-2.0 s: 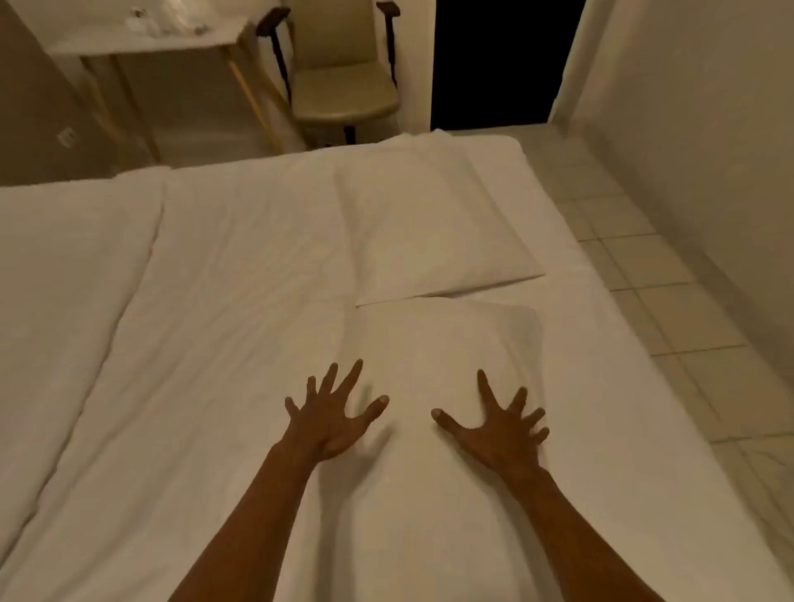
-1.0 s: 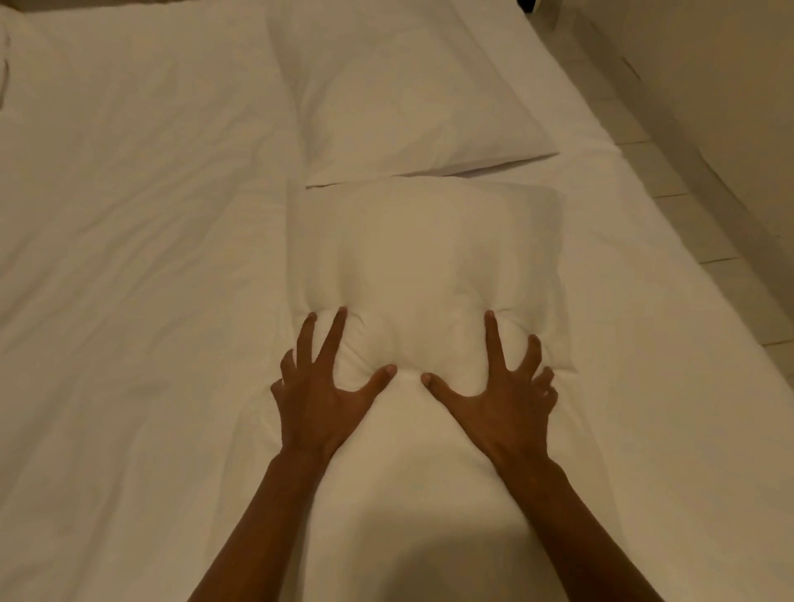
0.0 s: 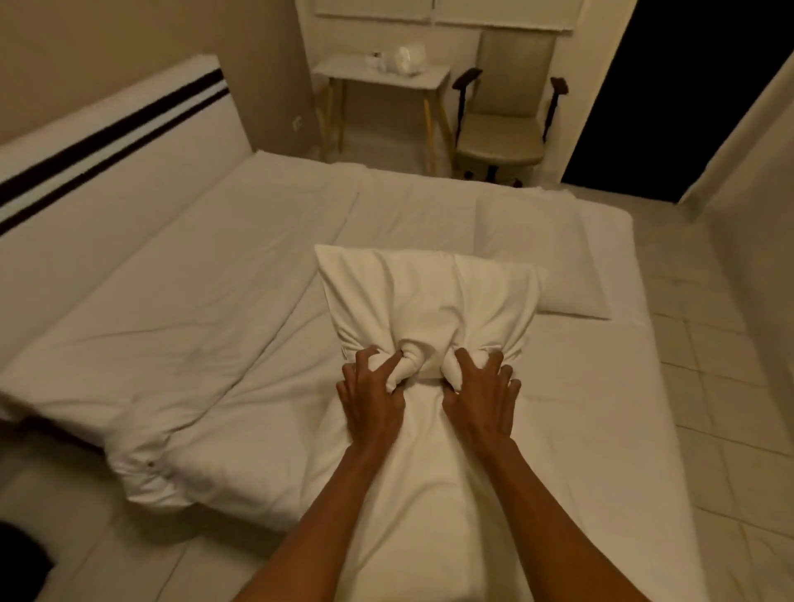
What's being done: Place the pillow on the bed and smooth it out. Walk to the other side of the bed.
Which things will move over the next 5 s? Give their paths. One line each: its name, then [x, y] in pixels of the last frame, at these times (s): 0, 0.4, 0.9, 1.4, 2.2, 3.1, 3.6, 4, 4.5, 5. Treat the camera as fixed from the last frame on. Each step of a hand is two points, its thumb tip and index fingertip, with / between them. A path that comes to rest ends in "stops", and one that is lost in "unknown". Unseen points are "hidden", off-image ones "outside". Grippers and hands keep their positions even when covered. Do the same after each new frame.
white pillow: [424, 403] [305, 409] [216, 411] [195, 361] [162, 305] [153, 330] [153, 304] stops
left hand: [398, 382]/[405, 356] [249, 410]/[245, 382] [117, 406]/[120, 381] [111, 331]/[120, 314] [84, 256]/[91, 251] [80, 301]/[76, 286] [27, 336]/[49, 326] [119, 374]/[136, 340] [320, 488]/[347, 437] outside/[606, 597]
right hand: [449, 388]/[454, 353] [302, 416]/[311, 378] [175, 409]/[199, 376] [159, 331]/[183, 313] [107, 264]/[129, 260] [103, 304]/[127, 288] [109, 328]/[155, 317] [158, 400]/[220, 393] [345, 568]/[414, 597] outside

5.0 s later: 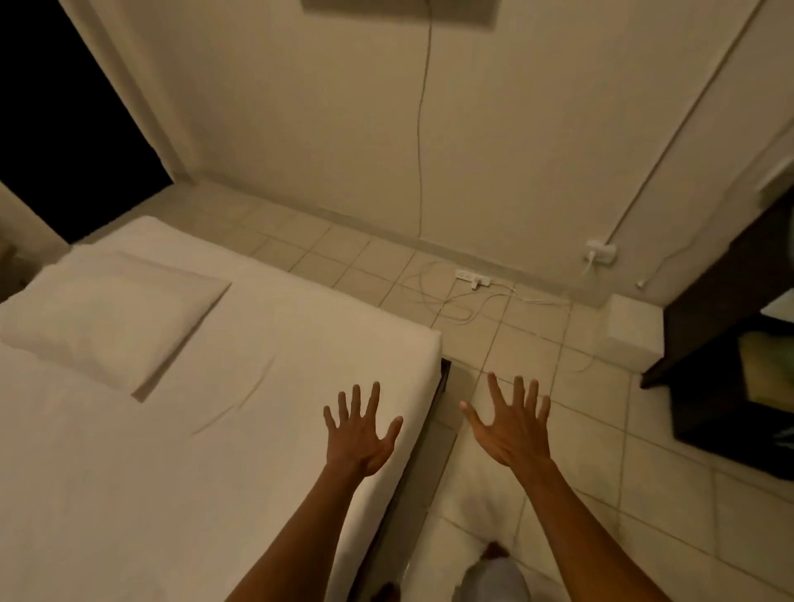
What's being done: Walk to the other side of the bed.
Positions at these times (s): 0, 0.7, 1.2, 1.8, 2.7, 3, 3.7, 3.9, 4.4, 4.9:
left hand: [400, 414]/[374, 380] [479, 268]/[450, 257] [419, 193]/[388, 198] [351, 157]/[324, 166] [218, 124]/[197, 140] [175, 107]/[158, 131] [78, 127]/[59, 138] [58, 134]/[41, 148] [8, 161]/[3, 178] outside
right hand: [465, 401]/[495, 371] [510, 252]/[512, 235] [445, 180]/[442, 172] [366, 146]/[356, 139] [228, 114]/[221, 110] [188, 110]/[179, 108] [82, 117]/[69, 117] [53, 123]/[37, 126] outside outside

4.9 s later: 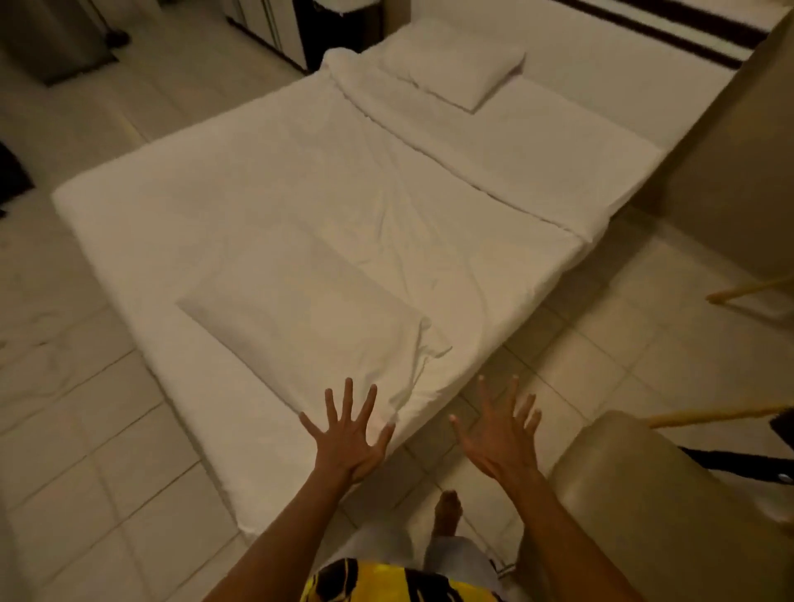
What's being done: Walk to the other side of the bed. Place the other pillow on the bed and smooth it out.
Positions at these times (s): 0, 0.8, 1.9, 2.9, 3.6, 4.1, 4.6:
white pillow: [316, 325] [316, 325] [311, 320] [504, 169] [632, 99] [638, 63] [598, 80]
left hand: [392, 422]/[373, 383] [304, 317]/[270, 319] [294, 323]/[284, 318] [475, 166]/[472, 148] [610, 93]/[599, 88] [618, 63]/[608, 59] [584, 83]/[576, 82]
right hand: [452, 414]/[486, 376] [340, 281]/[344, 252] [315, 299]/[313, 287] [529, 127]/[531, 126] [649, 67]/[651, 54] [647, 35]/[650, 26] [604, 66]/[603, 53]

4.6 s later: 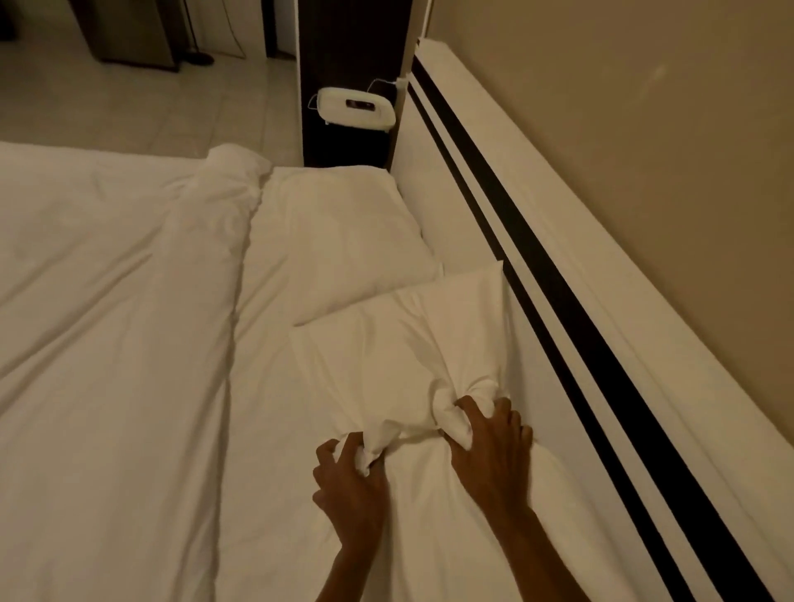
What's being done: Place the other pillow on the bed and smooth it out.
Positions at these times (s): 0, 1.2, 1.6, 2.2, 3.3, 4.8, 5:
white pillow: [422, 462] [417, 425] [415, 426] [393, 418] [401, 453] stops
left hand: [376, 453]/[367, 437] [378, 360]/[364, 340] [365, 364]/[351, 341] [328, 343]/[320, 329] [398, 419]/[387, 387] outside outside
right hand: [445, 445]/[458, 415] [423, 367]/[434, 341] [432, 369]/[434, 344] [427, 360]/[428, 341] [414, 399]/[429, 374] [483, 564]/[524, 526] [460, 560]/[493, 515]

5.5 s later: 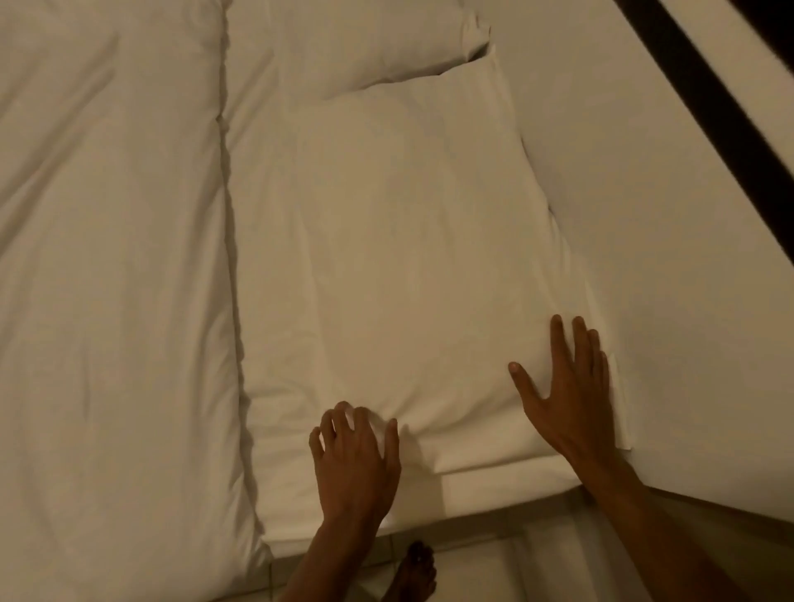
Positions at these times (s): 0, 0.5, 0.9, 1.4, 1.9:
left hand: [390, 424]/[366, 413] [422, 347]/[398, 306] [416, 289]/[393, 253] [410, 248]/[387, 217] [395, 240]/[375, 205]
right hand: [515, 366]/[562, 319] [508, 326]/[549, 292] [497, 277]/[532, 250] [470, 246]/[499, 215] [447, 223]/[481, 193]

